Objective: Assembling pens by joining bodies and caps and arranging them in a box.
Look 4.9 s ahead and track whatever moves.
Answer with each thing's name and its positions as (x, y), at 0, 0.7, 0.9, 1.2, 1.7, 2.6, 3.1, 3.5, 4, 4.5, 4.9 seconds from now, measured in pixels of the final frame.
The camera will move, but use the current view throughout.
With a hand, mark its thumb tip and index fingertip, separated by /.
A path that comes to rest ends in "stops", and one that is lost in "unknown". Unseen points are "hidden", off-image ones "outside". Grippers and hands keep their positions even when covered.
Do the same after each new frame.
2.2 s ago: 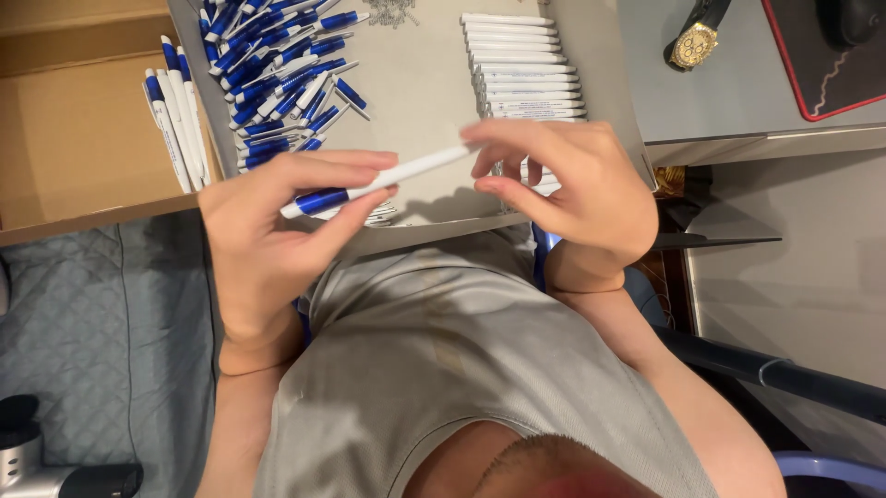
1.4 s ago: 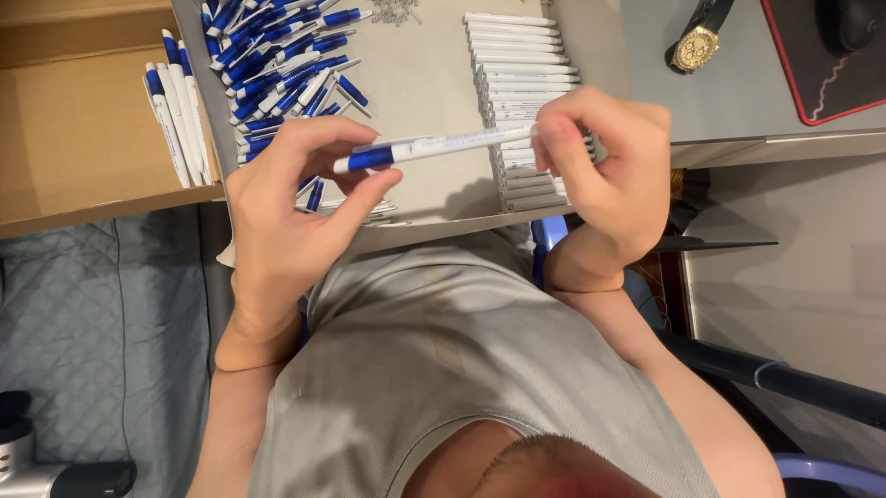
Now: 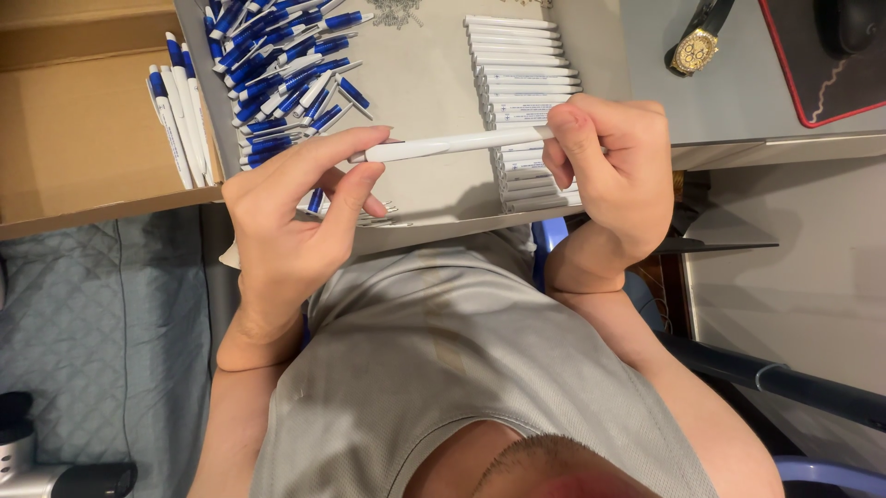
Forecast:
left hand: (372, 158)/(380, 145) (377, 160)/(386, 147) (377, 159)/(386, 146) (372, 157)/(392, 147) (371, 151)/(388, 150) (361, 144)/(383, 158) (352, 144)/(378, 164) (353, 145)/(374, 172) (360, 144)/(384, 143) (395, 165)/(387, 135) (398, 169)/(387, 141)
right hand: (565, 107)/(570, 177) (568, 98)/(576, 172) (567, 99)/(576, 169) (561, 104)/(567, 168) (553, 106)/(556, 158) (536, 121)/(534, 144) (524, 132)/(527, 135) (521, 135)/(530, 130) (527, 131)/(533, 130) (547, 127)/(546, 161) (568, 112)/(590, 185)

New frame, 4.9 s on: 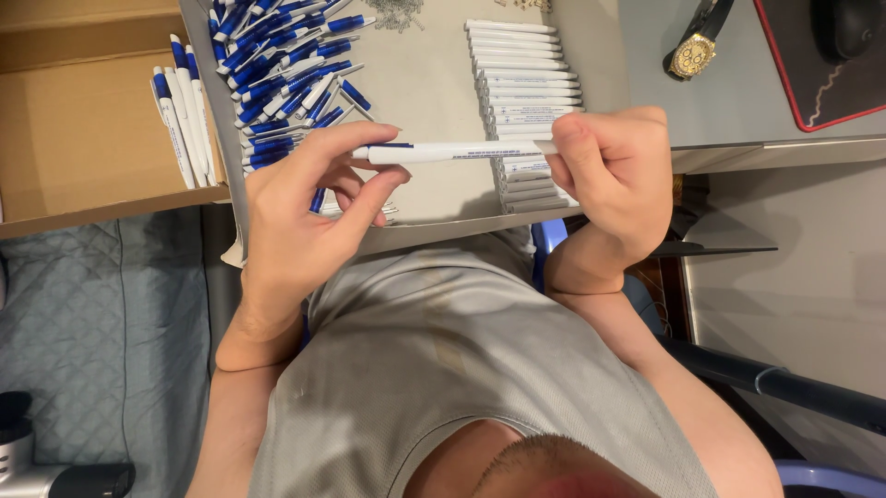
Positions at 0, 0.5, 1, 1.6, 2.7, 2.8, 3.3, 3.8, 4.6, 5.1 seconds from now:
left hand: (399, 171)/(389, 143) (392, 169)/(387, 147) (389, 167)/(388, 164) (383, 166)/(380, 176) (371, 166)/(382, 206) (367, 165)/(383, 211) (362, 164)/(362, 236) (395, 171)/(377, 129) (396, 172)/(386, 153) (392, 173)/(384, 154)
right hand: (566, 116)/(589, 187) (575, 108)/(603, 190) (565, 112)/(599, 183) (550, 124)/(551, 159) (527, 133)/(536, 135) (526, 134)/(535, 133) (520, 142)/(539, 136) (535, 130)/(539, 144) (559, 125)/(557, 190) (543, 135)/(538, 161)

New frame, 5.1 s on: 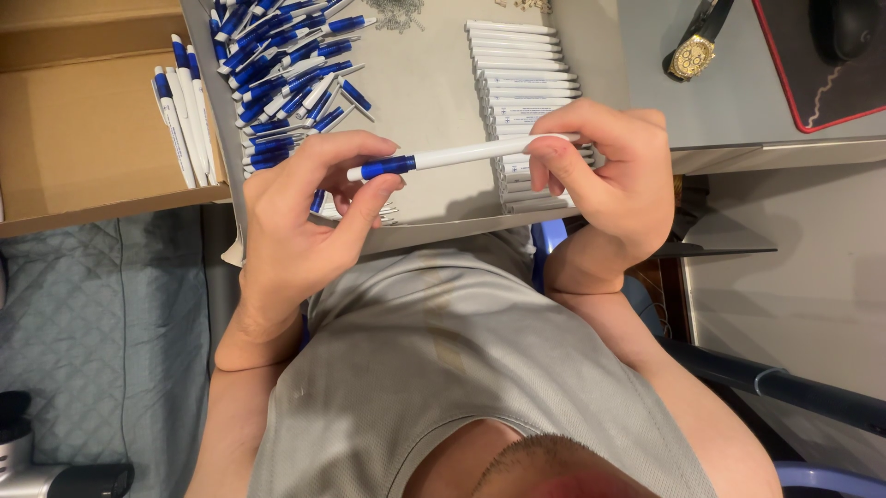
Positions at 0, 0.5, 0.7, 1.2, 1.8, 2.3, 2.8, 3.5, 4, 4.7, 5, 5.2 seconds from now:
blue pen cap with white clip: (385, 167) (382, 169) (381, 169) (385, 173) (386, 178) (393, 189) (387, 164) (394, 168) (392, 172) stops
left hand: (392, 174)/(384, 155) (385, 173)/(387, 159) (385, 174)/(387, 158) (389, 176)/(385, 169) (385, 176)/(380, 187) (377, 169)/(381, 216) (407, 182)/(400, 154) (401, 180)/(400, 157) (399, 179)/(396, 173) (393, 177)/(391, 189) (392, 177)/(393, 199) (390, 179)/(392, 202)
right hand: (542, 136)/(537, 162) (526, 138)/(532, 149) (523, 140)/(531, 143) (521, 142)/(531, 137) (520, 144)/(535, 142) (517, 148)/(535, 146) (531, 137)/(538, 160) (563, 138)/(574, 203) (543, 136)/(540, 172) (524, 143)/(531, 151) stops

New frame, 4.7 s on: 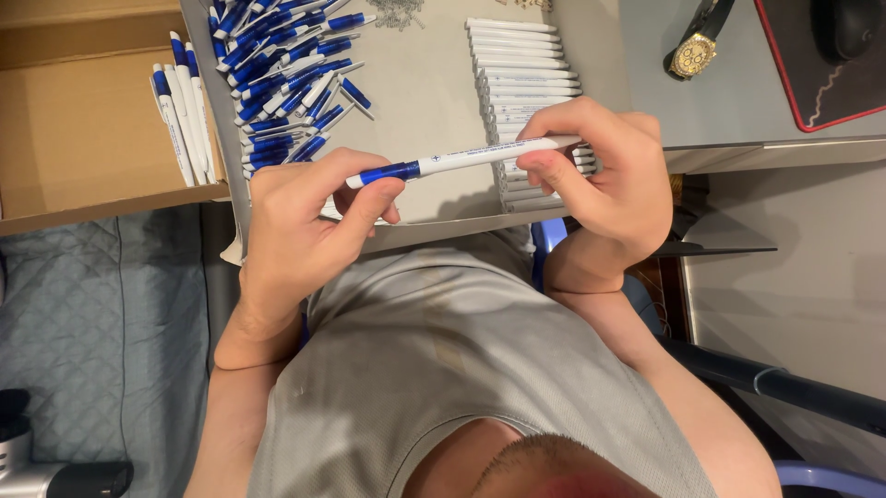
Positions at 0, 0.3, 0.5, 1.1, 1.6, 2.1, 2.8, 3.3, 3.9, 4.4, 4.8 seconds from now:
white pen barrel: (498, 152) (499, 153) (499, 154) (498, 159) (496, 159) (488, 164) (492, 162) (499, 151) (522, 120) (541, 99) (502, 133)
blue pen cap with white clip: (388, 173) (387, 174) (389, 176) (397, 183) (400, 175) (403, 179) (402, 182) (396, 175) (374, 154) (349, 141) (352, 142)
left hand: (393, 176)/(391, 188) (392, 176)/(393, 198) (390, 178)/(392, 201) (390, 181)/(395, 217) (414, 180)/(420, 160) (420, 184)/(423, 166) (418, 186)/(418, 182) (411, 177)/(414, 166) (385, 161)/(377, 142) (356, 145)/(354, 128) (347, 146)/(339, 127)
right hand: (525, 142)/(531, 150) (521, 147)/(530, 149) (522, 148)/(529, 146) (518, 154)/(531, 145) (493, 171)/(492, 151) (504, 159)/(489, 161) (498, 156)/(495, 150) (505, 148)/(507, 146) (537, 124)/(536, 122) (545, 124)/(557, 114) (514, 136)/(508, 138)

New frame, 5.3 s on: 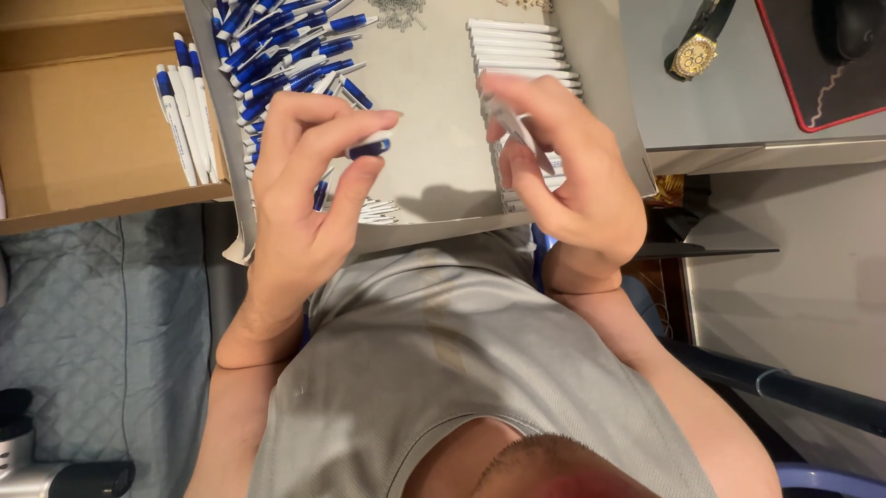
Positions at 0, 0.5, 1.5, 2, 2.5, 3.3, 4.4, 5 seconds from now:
white pen barrel: (521, 134) (504, 173) (494, 178) stops
blue pen cap with white clip: (368, 145) (409, 166) (442, 176) stops
left hand: (368, 148)/(387, 121) (412, 168)/(405, 155) (421, 171)/(441, 164) (422, 167)/(442, 162) (434, 180)/(435, 166) (424, 187)/(433, 170) (423, 174)/(432, 152) (421, 175)/(429, 156)
right hand: (525, 146)/(488, 93) (467, 172)/(473, 178) (478, 179)/(448, 166) (458, 180)/(449, 170) (461, 177)/(457, 172) stops

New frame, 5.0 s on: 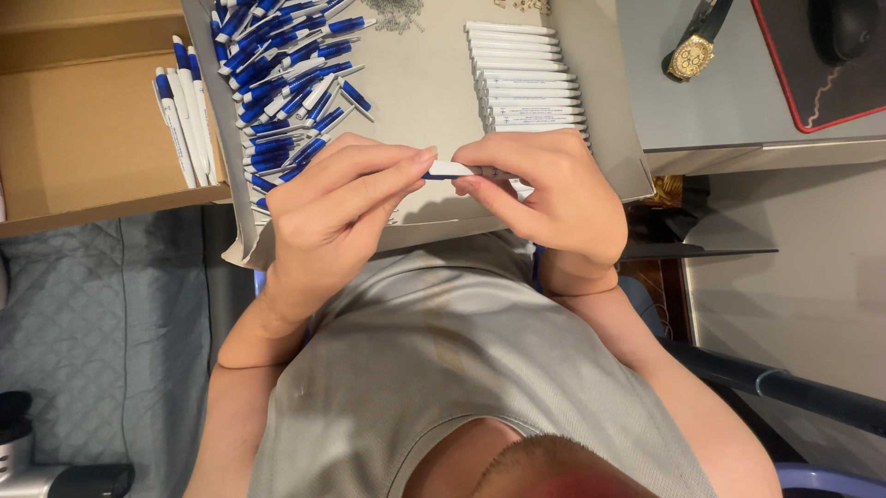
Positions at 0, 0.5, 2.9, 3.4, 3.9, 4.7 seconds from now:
white pen barrel: (493, 173) (489, 170) hidden hidden (578, 48) (579, 98)
blue pen cap with white clip: (442, 170) (410, 163) hidden hidden hidden hidden
left hand: (419, 175)/(427, 156) (396, 168)/(391, 159) (250, 50)/(260, 42) (222, 58)/(242, 38) (224, 54)/(242, 33) (418, 171)/(379, 182)

